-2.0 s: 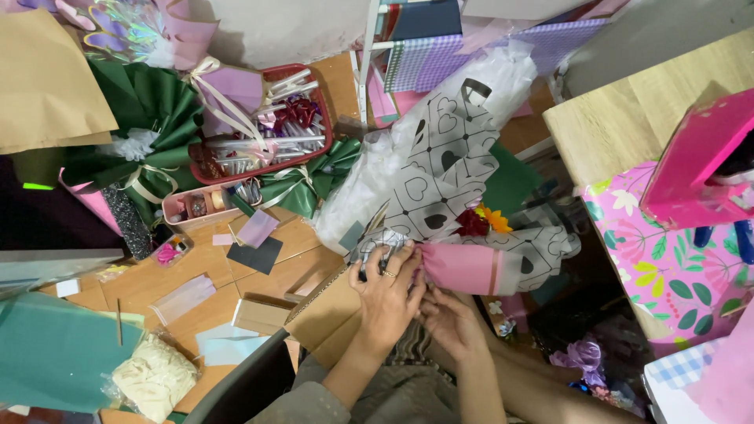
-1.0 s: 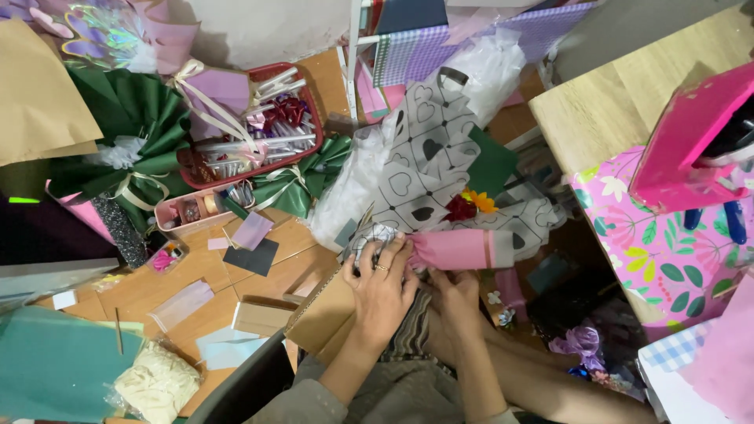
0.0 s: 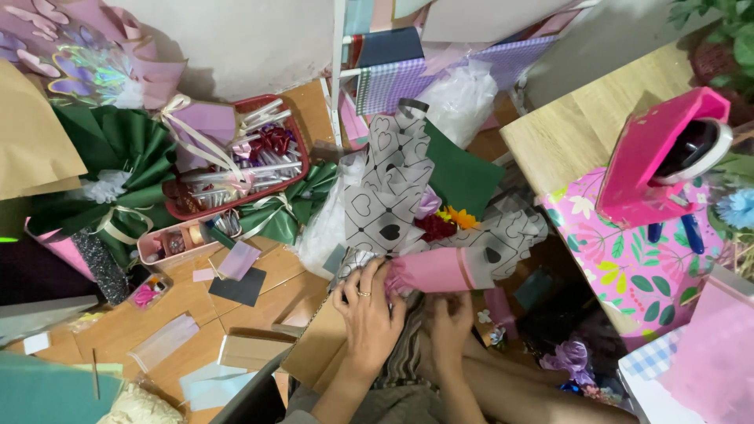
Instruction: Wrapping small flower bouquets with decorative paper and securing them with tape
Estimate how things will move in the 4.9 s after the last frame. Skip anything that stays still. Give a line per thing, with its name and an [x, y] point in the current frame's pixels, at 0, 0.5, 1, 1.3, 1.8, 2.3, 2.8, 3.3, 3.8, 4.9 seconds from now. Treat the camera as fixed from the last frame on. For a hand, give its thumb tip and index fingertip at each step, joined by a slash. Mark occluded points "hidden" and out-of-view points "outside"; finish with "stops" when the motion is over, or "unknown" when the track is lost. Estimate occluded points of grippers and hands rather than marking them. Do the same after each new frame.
left hand: [393, 297]/[388, 268] [399, 300]/[391, 269] [407, 293]/[393, 269] [395, 289]/[388, 267] [396, 291]/[390, 269] [396, 291]/[389, 268] [398, 293]/[391, 269] [395, 292]/[389, 269] [390, 294]/[382, 266] [380, 290]/[373, 261]
right hand: [441, 296]/[442, 283] [482, 276]/[492, 259] [482, 247]/[499, 245] [490, 275]/[502, 268] [458, 308]/[450, 282] [434, 299]/[445, 315] [427, 300]/[423, 280] [467, 274]/[470, 271] [522, 247]/[515, 244] [694, 212]/[702, 210]

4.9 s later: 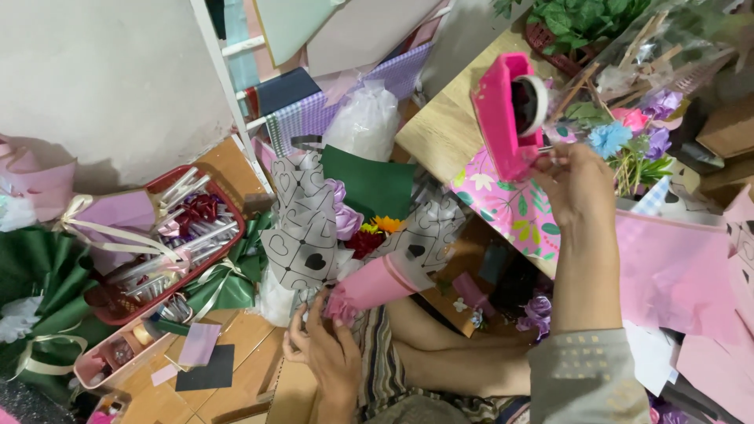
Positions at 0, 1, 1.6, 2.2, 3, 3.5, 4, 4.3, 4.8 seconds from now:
strip of clear tape: hidden hidden hidden hidden [550, 152] [389, 310] [350, 321] [350, 311] [351, 311]
left hand: [333, 322]/[319, 297] [332, 325]/[316, 300] [332, 323]/[315, 300] [333, 325]/[318, 300] [335, 326]/[319, 301] [340, 318]/[337, 305] [349, 326]/[345, 321] [346, 313]/[343, 307] [327, 301]/[326, 294]
right hand: [560, 162]/[563, 159] [558, 192]/[565, 201] [536, 208]/[534, 215] [533, 181]/[539, 183] [559, 197]/[558, 202] [407, 323]/[404, 323] [365, 336]/[360, 336] [371, 331]/[354, 310] [376, 331]/[387, 328]

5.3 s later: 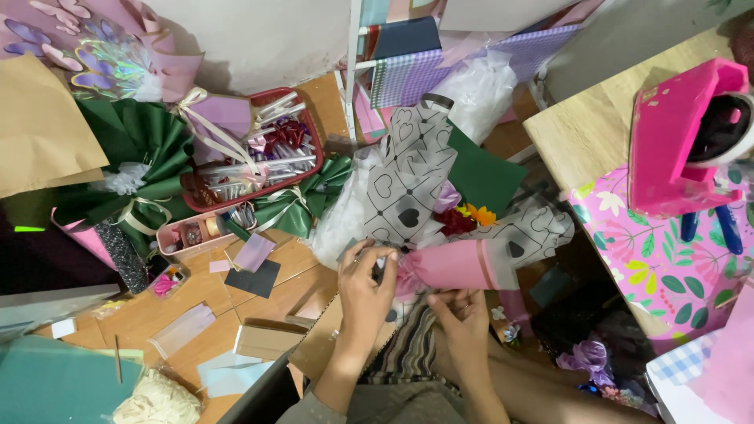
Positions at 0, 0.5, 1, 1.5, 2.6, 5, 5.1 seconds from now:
flower bouquet in heart-patterned paper: [411, 221] [408, 225] [409, 229] [405, 227] [398, 224] [520, 272] [520, 272]
pink wrapping paper with gold stripe: [455, 265] [456, 261] [460, 264] [458, 260] [457, 257] [520, 279] [520, 279]
left hand: [392, 258]/[393, 254] [393, 256]/[393, 258] [398, 259]/[396, 262] [400, 258]/[392, 257] [382, 253]/[372, 255] outside outside
right hand: [431, 298]/[456, 301] [437, 288]/[462, 296] [442, 287]/[462, 277] [438, 287]/[454, 270] [440, 277]/[445, 260] outside outside

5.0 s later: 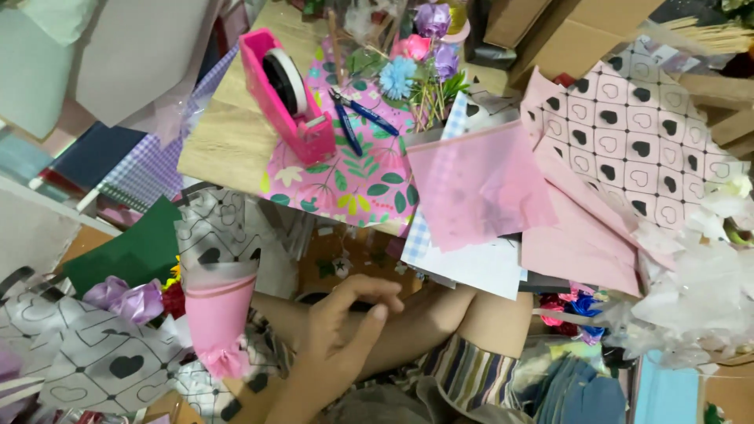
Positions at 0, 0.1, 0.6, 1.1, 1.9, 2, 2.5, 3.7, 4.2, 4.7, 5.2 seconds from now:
pink wrapping paper with gold stripe: [481, 185] [481, 185] [469, 197] [497, 240] [389, 267] [383, 266] [396, 273] [420, 256] [407, 257] [393, 261] [435, 262]
left hand: [381, 309]/[399, 297] [410, 292]/[424, 280] [444, 292]/[428, 316] [461, 291]/[464, 295] [370, 314]/[414, 269] [401, 309]/[411, 268] [377, 308]/[386, 306] [401, 305]/[400, 318] [399, 297]/[396, 296] [411, 303]/[402, 318] [380, 289]/[376, 286]
right hand: [516, 395]/[501, 405] [533, 363]/[518, 370] [524, 230]/[536, 234] [582, 271]/[594, 246] [454, 319]/[425, 273] [445, 320]/[417, 274] [407, 326]/[402, 294] [409, 300]/[411, 314] [416, 306]/[412, 295] [413, 299]/[412, 298] [473, 307]/[494, 208]

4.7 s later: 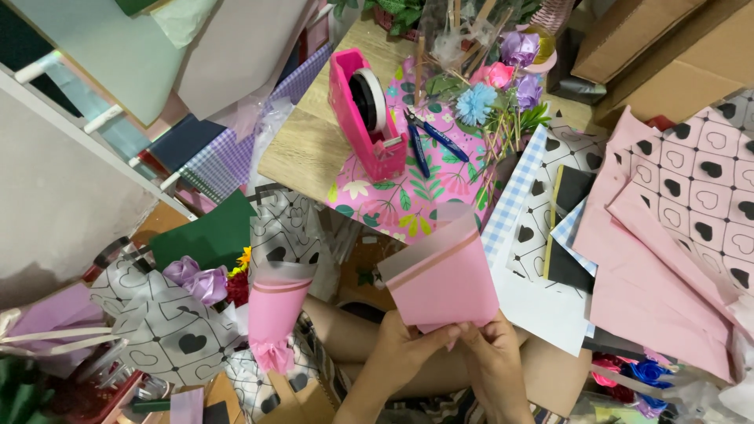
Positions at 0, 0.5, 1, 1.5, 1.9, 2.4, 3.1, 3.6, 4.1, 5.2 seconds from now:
flower bouquet in heart-patterned paper: [212, 331] [212, 331] [212, 331] [212, 331] [212, 331] [199, 340] [252, 313] [258, 332] [264, 330] [266, 358]
pink wrapping paper with gold stripe: [276, 311] [276, 311] [276, 311] [276, 311] [276, 311] [259, 321] [272, 370] [274, 386] [272, 390] [276, 401]
pink wrapping paper with gold stripe: [441, 278] [486, 290] [467, 320] [465, 343] [384, 339] [119, 406] [221, 341] [231, 313] [254, 308] [263, 308]
left hand: [461, 328]/[449, 342] [430, 308]/[427, 304] [412, 289]/[420, 289] [400, 327]/[403, 325] [311, 349]/[302, 356] [178, 417]/[175, 411] [223, 381]/[221, 375] [223, 363]/[220, 346] [241, 354]/[239, 335] [260, 349]/[235, 355]
right hand: [461, 323]/[459, 322] [532, 347]/[571, 246] [479, 322]/[525, 321] [484, 329]/[483, 337] [504, 328]/[495, 328] [288, 359]/[289, 328] [263, 389]/[266, 373] [261, 390]/[270, 368] outside/[312, 423] [303, 291]/[306, 287]

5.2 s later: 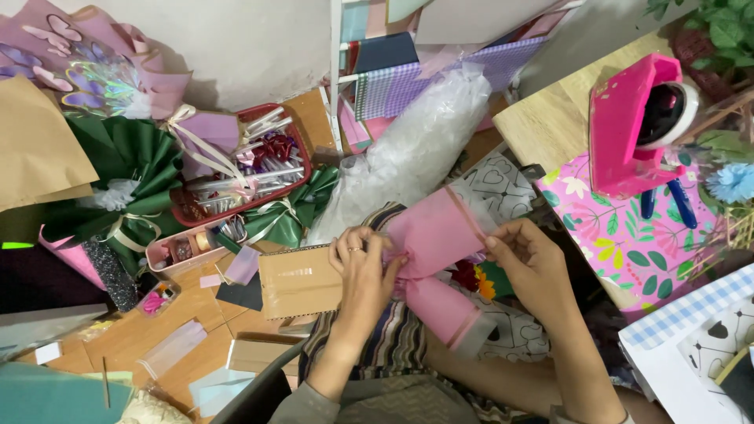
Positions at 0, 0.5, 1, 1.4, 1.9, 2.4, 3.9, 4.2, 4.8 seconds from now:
flower bouquet in heart-patterned paper: [454, 273] [454, 272] [454, 269] [451, 267] [448, 267] [449, 266] [450, 265] [455, 261] [469, 259]
left hand: [404, 261]/[386, 252] [408, 278]/[404, 260] [402, 273]/[397, 268] [400, 272]/[398, 275] [395, 271]/[398, 261] [402, 268]/[402, 265] [402, 263]/[402, 258] [401, 262]/[400, 259] [401, 259]/[399, 265]
right hand: [490, 240]/[491, 239] [490, 237]/[491, 236] [488, 238]/[490, 238] [484, 242]/[486, 241] [479, 241]/[481, 240] [483, 243]/[485, 243] [484, 236]/[486, 242] [480, 233]/[480, 231] [613, 190]/[612, 184]

